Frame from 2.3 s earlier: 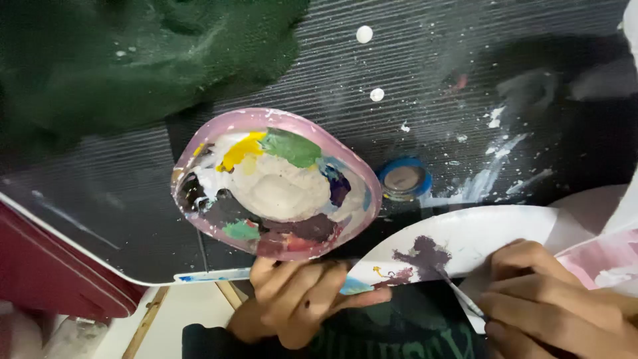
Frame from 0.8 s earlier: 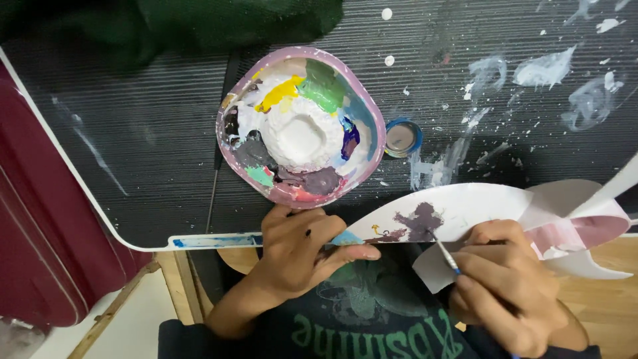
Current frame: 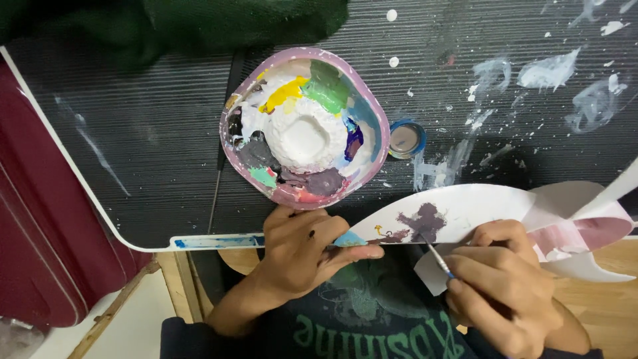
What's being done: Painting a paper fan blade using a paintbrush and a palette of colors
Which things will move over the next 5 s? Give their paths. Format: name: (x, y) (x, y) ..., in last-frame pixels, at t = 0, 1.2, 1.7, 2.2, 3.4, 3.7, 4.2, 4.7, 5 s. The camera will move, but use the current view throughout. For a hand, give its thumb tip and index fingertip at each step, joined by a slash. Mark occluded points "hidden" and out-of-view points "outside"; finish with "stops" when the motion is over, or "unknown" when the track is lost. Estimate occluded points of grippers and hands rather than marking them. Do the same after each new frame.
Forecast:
blue-handled paintbrush: (450, 275) (451, 275) (455, 276) (454, 278) (445, 281) (455, 281) (462, 273) (468, 274) (458, 275)
right hand: (450, 292)/(460, 289) (450, 297)/(460, 290) (448, 308)/(454, 289) (451, 308)/(457, 290) (448, 302)/(447, 293) (442, 307)/(452, 292) (456, 284)/(469, 283) (463, 291)/(473, 283) (449, 300)/(456, 288)

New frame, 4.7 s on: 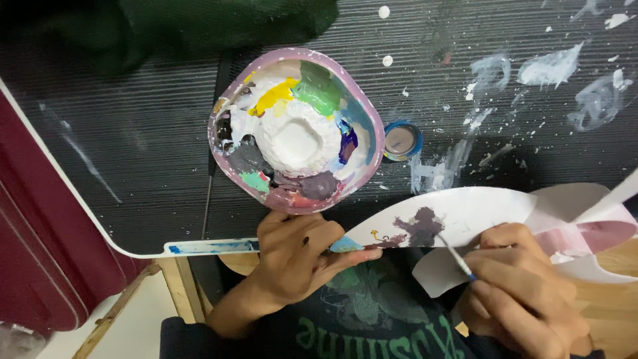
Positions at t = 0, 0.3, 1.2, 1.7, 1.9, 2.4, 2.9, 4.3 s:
blue-handled paintbrush: (472, 277) (462, 278) (456, 285) (445, 272) (448, 273) (458, 272) (503, 287) (250, 224)
pink paint palette bowl: (295, 133) (295, 133) (295, 133) (295, 133) (295, 133) (295, 133) (295, 133) (265, 143)
white fan blade with pink hub: (522, 225) (521, 225) (519, 226) (516, 226) (516, 226) (520, 228) (524, 230) (357, 266)
left hand: (377, 249)/(335, 239) (375, 248)/(334, 235) (373, 252)/(333, 238) (378, 254)/(333, 239) (377, 254)/(332, 239) (377, 254)/(335, 238) (377, 255)/(334, 239) (337, 254)/(314, 235)
right hand: (466, 294)/(477, 286) (452, 303)/(460, 291) (459, 299)/(486, 255) (443, 301)/(446, 277) (446, 310)/(440, 283) (464, 305)/(459, 277) (511, 337)/(510, 300) (222, 232)/(213, 205)

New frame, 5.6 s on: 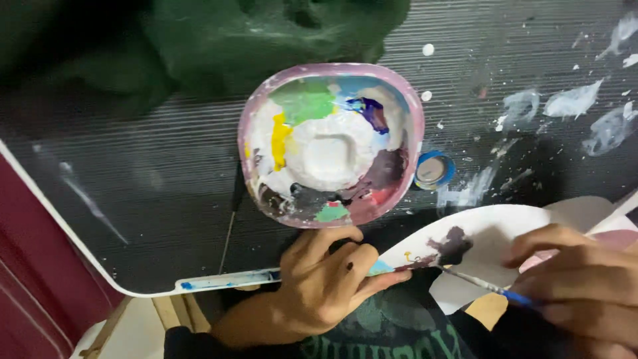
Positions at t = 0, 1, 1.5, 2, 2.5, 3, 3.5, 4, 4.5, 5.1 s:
blue-handled paintbrush: (516, 297) (496, 283) (503, 289) (500, 280) (497, 280) (490, 283) (496, 290) (511, 293) (496, 283) (510, 283)
white fan blade with pink hub: (543, 234) (555, 231) (555, 237) (559, 235) (557, 232) (554, 234) (547, 235) (552, 235) (558, 233) (564, 234)
right hand: (546, 301)/(522, 286) (517, 316)/(511, 306) (532, 314)/(502, 283) (532, 327)/(506, 283) (521, 314)/(497, 266) (542, 308)/(502, 237) (535, 324)/(506, 238) (542, 318)/(513, 249) (529, 317)/(510, 238) (537, 333)/(516, 280)

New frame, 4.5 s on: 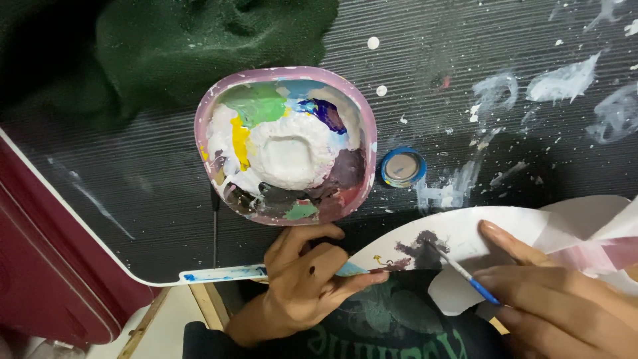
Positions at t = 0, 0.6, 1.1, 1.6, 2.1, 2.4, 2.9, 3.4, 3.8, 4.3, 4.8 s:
blue-handled paintbrush: (483, 290) (486, 291) (560, 284) (510, 284) (490, 283) (492, 290) (484, 283) (479, 293) (522, 317) (515, 312) (547, 334)
right hand: (517, 329)/(501, 242) (512, 346)/(494, 289) (569, 294)/(532, 242) (546, 304)/(502, 267) (525, 310)/(493, 242) (526, 313)/(498, 266) (519, 313)/(489, 271) (514, 314)/(488, 267) (536, 316)/(507, 266) (550, 324)/(540, 334) (556, 343)/(558, 344)

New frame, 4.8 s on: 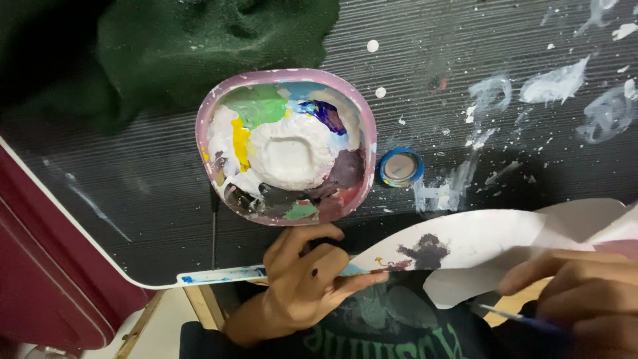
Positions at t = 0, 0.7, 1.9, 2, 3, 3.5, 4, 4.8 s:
blue-handled paintbrush: (543, 325) (592, 283) (507, 306) (508, 305) hidden (464, 61) stops
thin dark detail brush: (214, 202) (214, 202) (214, 202) (214, 202) (214, 202) (225, 211) (299, 246) (498, 342)
white fan blade with pink hub: (543, 241) (551, 237) (545, 247) (545, 246) (567, 242) stops
left hand: (386, 272)/(335, 268) (378, 272)/(341, 257) (388, 284)/(340, 273) (389, 285)/(339, 274) (385, 353)/(341, 272) (220, 254)/(210, 251) (136, 334)/(139, 327) (442, 326)/(413, 331)
right hand: (550, 335)/(551, 336) (553, 270)/(563, 278) (581, 321)/(511, 278) (567, 312)/(513, 282) unknown

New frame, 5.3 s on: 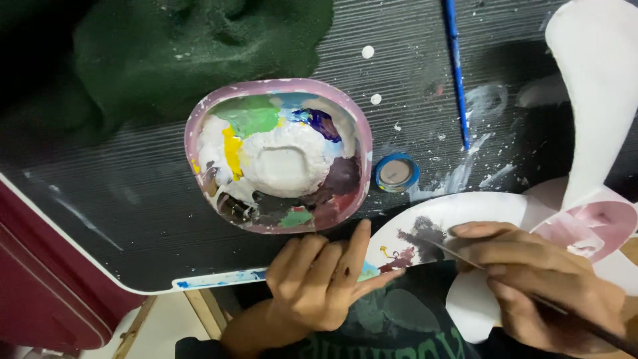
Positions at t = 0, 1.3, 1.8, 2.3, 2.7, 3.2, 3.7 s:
thin dark detail brush: (528, 294) (500, 284) (501, 285) (478, 269) (471, 264) (465, 259) (467, 260)
white fan blade with pink hub: (553, 229) (538, 227) stops
left hand: (410, 276)/(365, 227) (393, 269)/(359, 224) (396, 268)/(360, 224) (394, 270)/(360, 226) stops
right hand: (505, 285)/(489, 280) (483, 272)/(462, 253) (477, 277)/(466, 256) (480, 279)/(466, 253) (477, 271)/(465, 257) (475, 272)/(467, 266) (473, 273)/(465, 267)

